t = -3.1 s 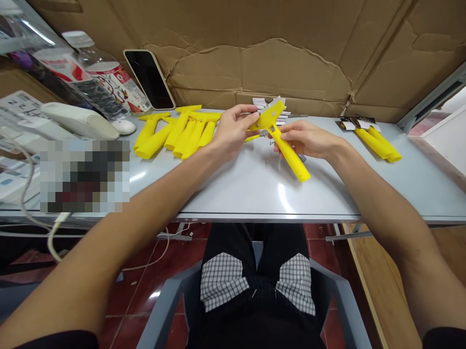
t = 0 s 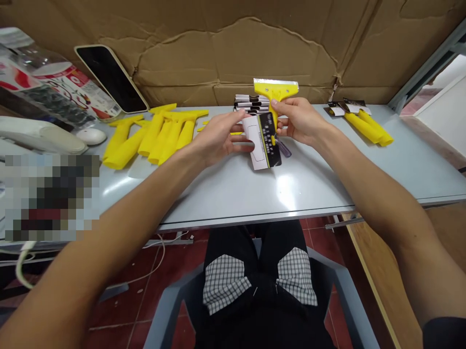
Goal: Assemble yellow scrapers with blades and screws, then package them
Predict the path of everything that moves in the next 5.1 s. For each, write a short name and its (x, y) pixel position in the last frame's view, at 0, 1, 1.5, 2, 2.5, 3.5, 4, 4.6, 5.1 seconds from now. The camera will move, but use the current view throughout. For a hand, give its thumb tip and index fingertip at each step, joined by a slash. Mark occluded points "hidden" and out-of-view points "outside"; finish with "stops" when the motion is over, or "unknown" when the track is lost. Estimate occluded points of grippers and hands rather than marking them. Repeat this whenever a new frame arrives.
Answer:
yellow scraper with blade: (275, 111) (278, 108) (275, 112) (266, 133) (263, 146) (264, 173) (262, 170) (273, 173) (268, 170)
black and white card sleeve: (262, 141) (266, 148) (268, 144) (267, 138) (263, 128) (261, 146) (258, 139) (264, 146) (265, 143)
small screwdriver: (283, 147) (283, 147) (283, 147) (283, 147) (283, 147) (283, 147) (283, 147) (300, 135) (298, 130)
left hand: (253, 117)/(253, 119) (266, 152)/(263, 135) (271, 147)/(261, 129) (270, 139)/(256, 114) (264, 134)/(236, 90) (256, 144)/(248, 133) (251, 134)/(240, 128) (259, 140)/(249, 135) (252, 131)/(249, 136)
right hand: (262, 101)/(276, 107) (270, 87)/(282, 98) (265, 95)/(276, 100) (258, 112)/(267, 117) (266, 105)/(269, 97) (281, 133)/(281, 134) (280, 139)/(280, 137) (292, 138)/(292, 132) (292, 118)/(294, 115)

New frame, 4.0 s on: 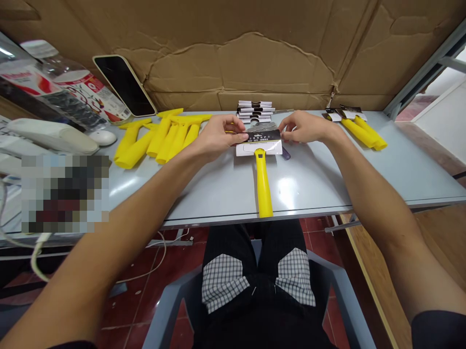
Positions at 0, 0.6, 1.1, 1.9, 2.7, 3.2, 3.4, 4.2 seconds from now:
yellow scraper with blade: (262, 172) (273, 175) (268, 172) (271, 172) (269, 174) (294, 177) (320, 172) (359, 121)
black and white card sleeve: (259, 142) (265, 148) (266, 146) (271, 146) (270, 148) (276, 151) (303, 146) (353, 98)
small screwdriver: (285, 152) (298, 139) (296, 135) (288, 137) stops
left hand: (252, 137)/(242, 132) (259, 143)/(251, 138) (254, 134)/(250, 139) (251, 174)/(252, 161) (246, 179)/(248, 162) stops
right hand: (280, 142)/(279, 141) (292, 141)/(291, 136) (291, 123)/(293, 120) (288, 172)/(290, 155) (257, 163)/(269, 157) (287, 171)/(280, 163) (313, 166)/(305, 157) (355, 111)/(355, 103)

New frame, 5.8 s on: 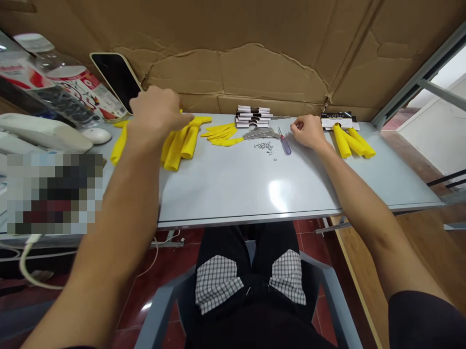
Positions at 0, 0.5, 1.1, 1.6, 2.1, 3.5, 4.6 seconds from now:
yellow scraper handle: (176, 145) (180, 150) (234, 142) (262, 170) (258, 162) (255, 165) (253, 167)
right hand: (295, 126)/(293, 130) (294, 125)/(294, 130) (277, 119)/(280, 128) (265, 140)/(271, 143) (288, 142)/(285, 139) (282, 136)/(282, 138) (277, 124)/(286, 136)

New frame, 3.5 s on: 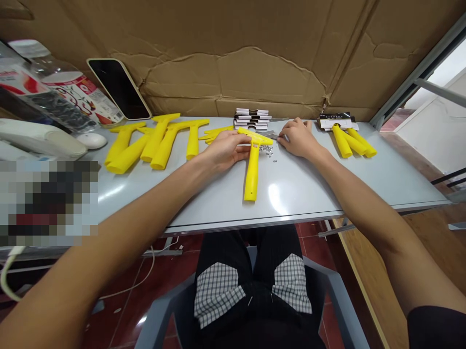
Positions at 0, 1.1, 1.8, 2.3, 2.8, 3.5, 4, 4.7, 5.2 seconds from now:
yellow scraper handle: (253, 165) (253, 167) (260, 166) (263, 167) (264, 169) (263, 170) stops
metal scraper blade: hidden (263, 128) (261, 130) (258, 133) (258, 133) (261, 134) (260, 135) (257, 137) (255, 135)
left hand: (253, 140)/(252, 135) (255, 140)/(253, 137) (260, 139)/(259, 135) (260, 140)/(260, 136) (261, 142)/(260, 138) (254, 132)/(256, 133) (250, 127)/(255, 133) (252, 137)/(254, 141) (251, 134)/(253, 141)
right hand: (280, 137)/(280, 140) (275, 125)/(284, 137) (271, 126)/(281, 139) (270, 130)/(278, 140) (261, 133)/(274, 141) (264, 131)/(273, 139) (262, 136)/(271, 140) (261, 132)/(266, 137) (261, 133)/(265, 138)

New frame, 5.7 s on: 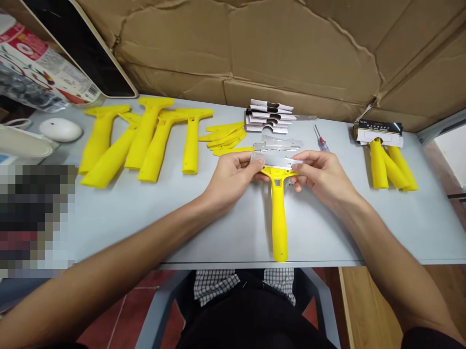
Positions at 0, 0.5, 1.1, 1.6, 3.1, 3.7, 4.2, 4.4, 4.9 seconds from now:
left hand: (272, 159)/(271, 169) (263, 161)/(255, 146) (264, 161)/(258, 151) (264, 161)/(254, 147) (260, 155)/(251, 143) (263, 161)/(254, 148) (261, 165)/(255, 148) (259, 163)/(252, 146) (260, 162)/(252, 146)
right hand: (285, 169)/(290, 163) (288, 167)/(293, 155) (288, 165)/(292, 158) (287, 165)/(289, 160) (287, 165)/(292, 154) stops

